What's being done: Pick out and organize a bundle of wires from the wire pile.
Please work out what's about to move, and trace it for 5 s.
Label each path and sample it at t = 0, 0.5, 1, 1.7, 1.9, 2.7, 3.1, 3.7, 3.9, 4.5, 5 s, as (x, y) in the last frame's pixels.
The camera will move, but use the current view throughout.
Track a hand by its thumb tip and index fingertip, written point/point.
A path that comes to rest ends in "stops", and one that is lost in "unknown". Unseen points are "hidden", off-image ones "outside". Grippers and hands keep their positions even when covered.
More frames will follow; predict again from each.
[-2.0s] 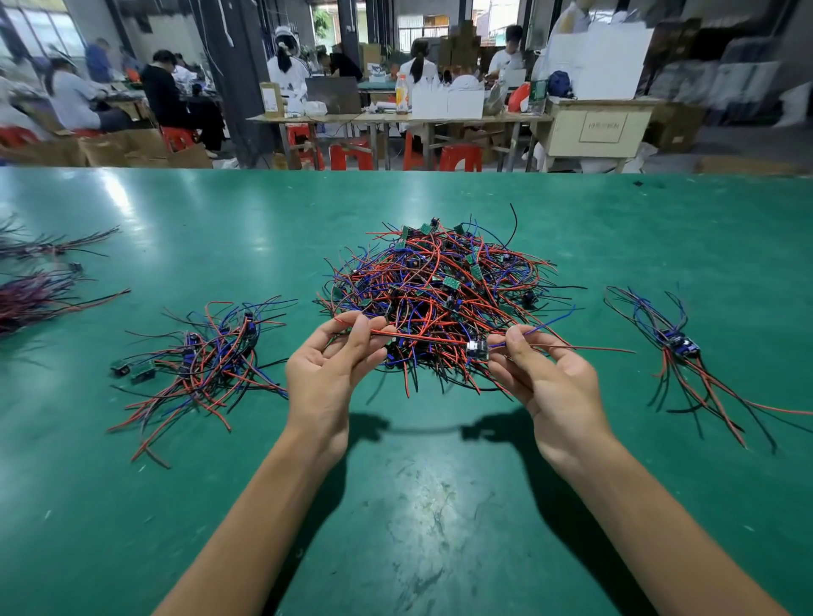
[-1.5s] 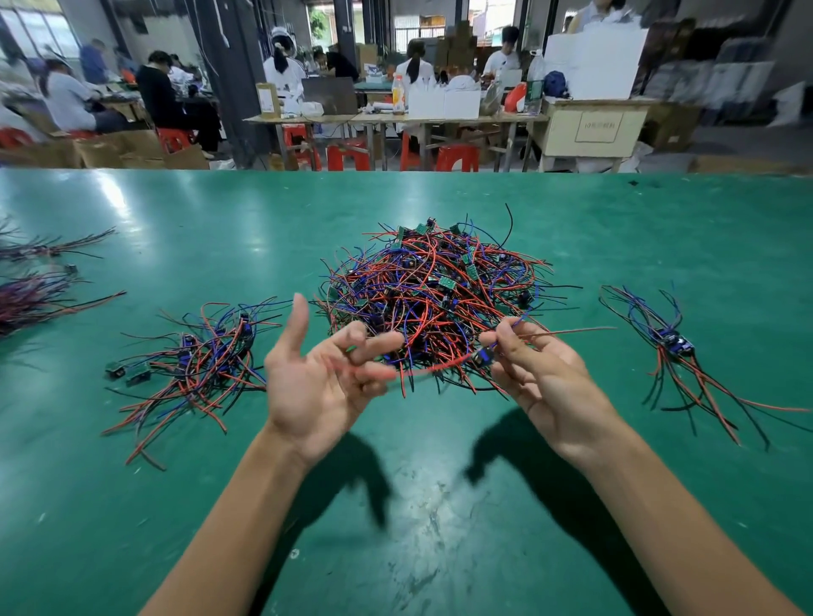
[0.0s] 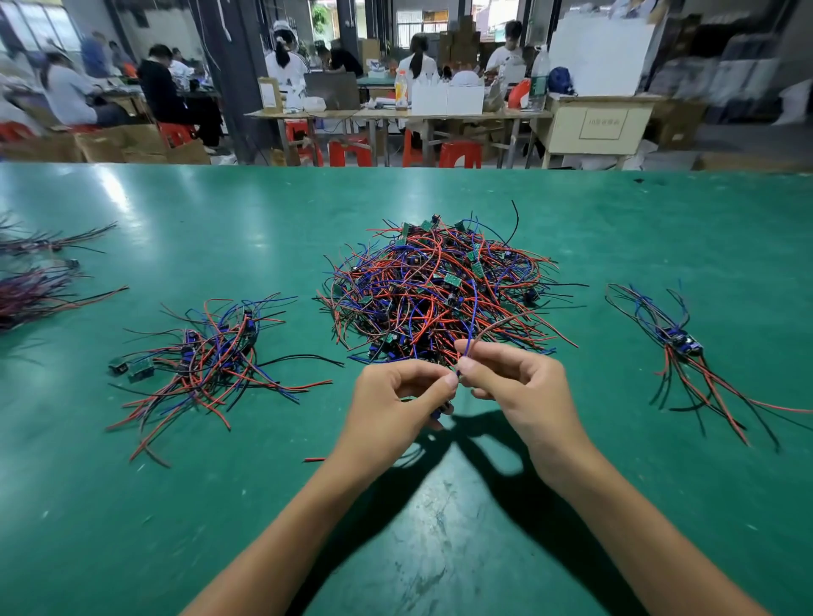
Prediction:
small circuit board with red, blue and black wires: (438, 406) (431, 401) (431, 401) (434, 400) (429, 401) (454, 455) (428, 403) (483, 367) (486, 367) (475, 365) (460, 354)
left hand: (453, 379)/(459, 383) (453, 378)/(456, 382) (452, 378)/(456, 383) (450, 378)/(456, 381) (448, 376)/(456, 375) (482, 429)/(481, 436) (451, 373)/(453, 377) (451, 378)/(459, 387) (453, 373)/(460, 384) (439, 380)/(442, 373) (424, 368)/(425, 356)
right hand: (460, 361)/(457, 347) (486, 340)/(480, 342) (498, 337)/(493, 337) (470, 347)/(455, 348) (455, 359)/(440, 366) (575, 342)/(557, 335) (512, 332)/(482, 357) (522, 332)/(497, 339) (518, 330)/(494, 337) (504, 334)/(489, 324) (496, 346)/(493, 331)

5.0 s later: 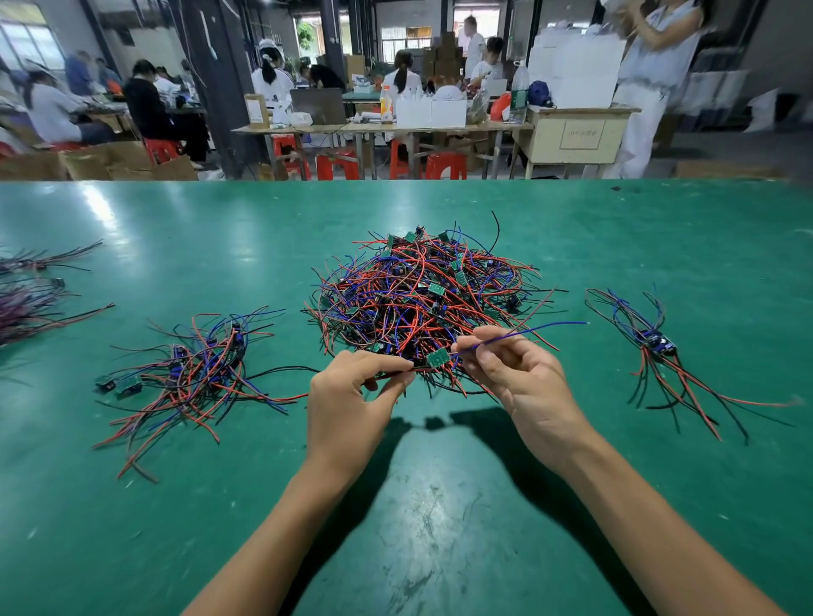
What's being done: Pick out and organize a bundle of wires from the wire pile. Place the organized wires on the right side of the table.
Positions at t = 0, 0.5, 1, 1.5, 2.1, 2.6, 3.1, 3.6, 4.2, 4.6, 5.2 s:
small circuit board with red, blue and black wires: (438, 359) (519, 340) (633, 340) (624, 339) stops
small circuit board with red, blue and black wires: hidden hidden hidden hidden (411, 334) (443, 341) (459, 356) (512, 318) (518, 315) (518, 313) (447, 423)
left hand: (409, 375)/(409, 363) (435, 383)/(435, 384) (409, 372)/(409, 380) (326, 351)/(328, 343) (414, 363)/(388, 306) (434, 366)/(440, 375) (434, 384)/(440, 385) (420, 371)/(433, 375) (426, 376)/(436, 386) (427, 377)/(433, 390) (446, 381)/(449, 380)
right hand: (477, 351)/(474, 337) (541, 298)/(538, 300) (606, 318)/(617, 305) (526, 335)/(524, 334) (520, 304)/(504, 323) (545, 299)/(525, 321) (469, 342)/(456, 355) (526, 315)/(518, 311) (532, 312)/(522, 305) (526, 312)/(518, 306) (447, 377)/(436, 358)

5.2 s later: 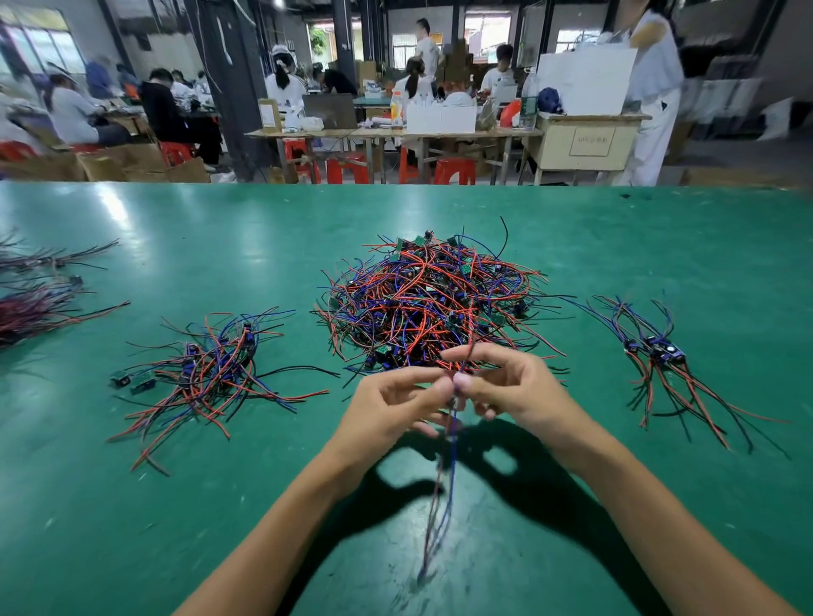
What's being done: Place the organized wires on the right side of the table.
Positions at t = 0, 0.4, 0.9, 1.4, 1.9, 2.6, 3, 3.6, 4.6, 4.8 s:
small circuit board with red, blue and black wires: (453, 425) (437, 418) (433, 423) (440, 439) (442, 460) (437, 413) (413, 375) (439, 368) (453, 424) (446, 425)
left hand: (453, 383)/(456, 382) (450, 390)/(456, 384) (446, 396)/(456, 398) (460, 420)/(465, 428) (461, 437)/(470, 446) (441, 379)/(462, 382) (408, 357)/(422, 356) (412, 359)/(419, 357) (462, 404)/(474, 409) (453, 402)/(465, 404)
right hand: (454, 380)/(443, 361) (459, 361)/(446, 373) (446, 377)/(419, 381) (475, 367)/(452, 372) (508, 338)/(492, 346) (452, 370)/(428, 381) (428, 393)/(421, 378) (460, 351)/(452, 370) (448, 395)/(453, 408) (453, 369)/(453, 384)

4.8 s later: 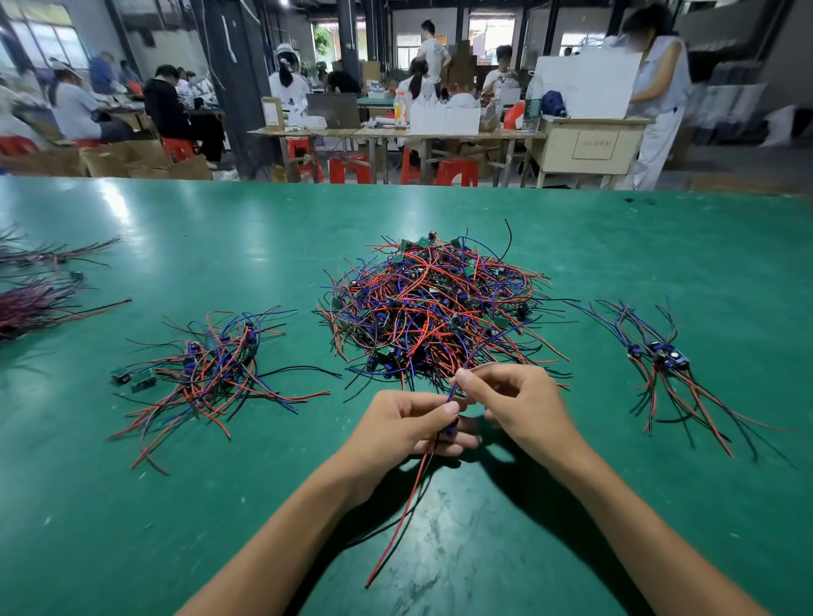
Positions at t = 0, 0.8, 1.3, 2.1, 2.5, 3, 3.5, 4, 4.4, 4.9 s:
small circuit board with red, blue and black wires: (448, 428) (449, 425) (449, 438) (440, 437) (496, 393) (509, 372) (497, 354) (492, 347) (644, 324) (658, 356)
left hand: (456, 405)/(468, 408) (451, 396)/(471, 405) (455, 413)/(467, 429) (454, 410)/(469, 424) (456, 417)/(472, 408) (454, 412)/(465, 411) (436, 401)/(443, 383) (424, 384)/(429, 371) (432, 403)/(439, 391) (431, 404)/(441, 397)
right hand: (456, 372)/(457, 388) (456, 370)/(454, 382) (458, 382)/(441, 397) (497, 342)/(462, 350) (511, 335)/(485, 351) (532, 325)/(503, 337) (528, 333)/(524, 319) (531, 326)/(526, 309) (637, 266)/(642, 253) (498, 332)/(494, 319)

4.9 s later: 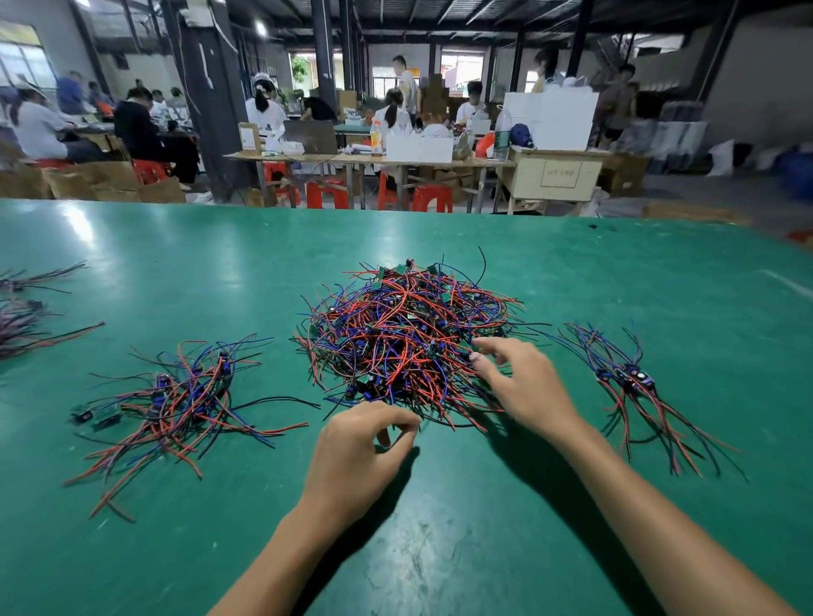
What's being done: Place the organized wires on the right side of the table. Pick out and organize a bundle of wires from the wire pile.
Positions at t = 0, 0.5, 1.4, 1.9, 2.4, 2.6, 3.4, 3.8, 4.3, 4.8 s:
small circuit board with red, blue and black wires: hidden hidden (411, 379) (460, 359) (437, 407) (436, 413) (398, 447) (401, 456) (406, 466) (400, 455)
left hand: (411, 433)/(421, 425) (410, 412)/(416, 409) (396, 383)/(415, 389) (353, 367)/(372, 359) (419, 414)/(431, 409) (432, 445)/(432, 416) (423, 420)/(427, 424) (426, 428)/(430, 429) (438, 449)/(435, 453) (422, 427)/(428, 427)
right hand: (475, 357)/(471, 344) (457, 370)/(459, 369) (433, 376)/(424, 387) (477, 356)/(478, 363) (442, 386)/(454, 409) (442, 390)/(449, 408) (421, 402)/(421, 406) (437, 399)/(412, 411) (477, 380)/(469, 380) (423, 399)/(398, 411)

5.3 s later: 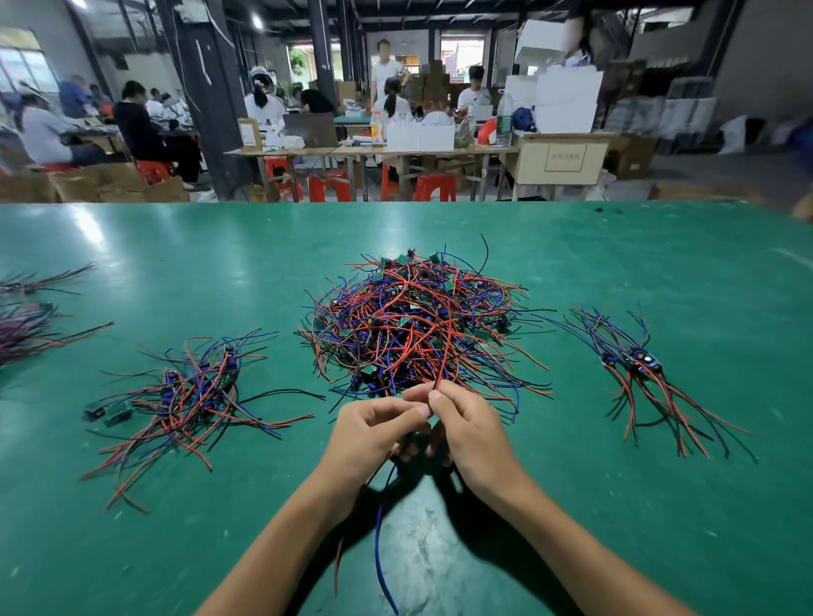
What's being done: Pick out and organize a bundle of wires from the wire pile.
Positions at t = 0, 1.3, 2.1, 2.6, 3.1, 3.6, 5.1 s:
small circuit board with red, blue and black wires: (406, 443) (380, 386) (430, 382) (443, 428) (429, 439) (419, 445) (510, 375)
left hand: (428, 412)/(434, 418) (374, 367)/(384, 376) (420, 395)/(408, 393) (428, 394)/(446, 397) (435, 416)/(444, 425) (429, 417)/(442, 423) (424, 410)/(432, 421)
right hand: (433, 393)/(407, 403) (397, 406)/(397, 393) (439, 369)/(426, 383) (432, 403)/(444, 421) (434, 393)/(416, 398) (430, 396)/(405, 403) (546, 334)/(514, 341)

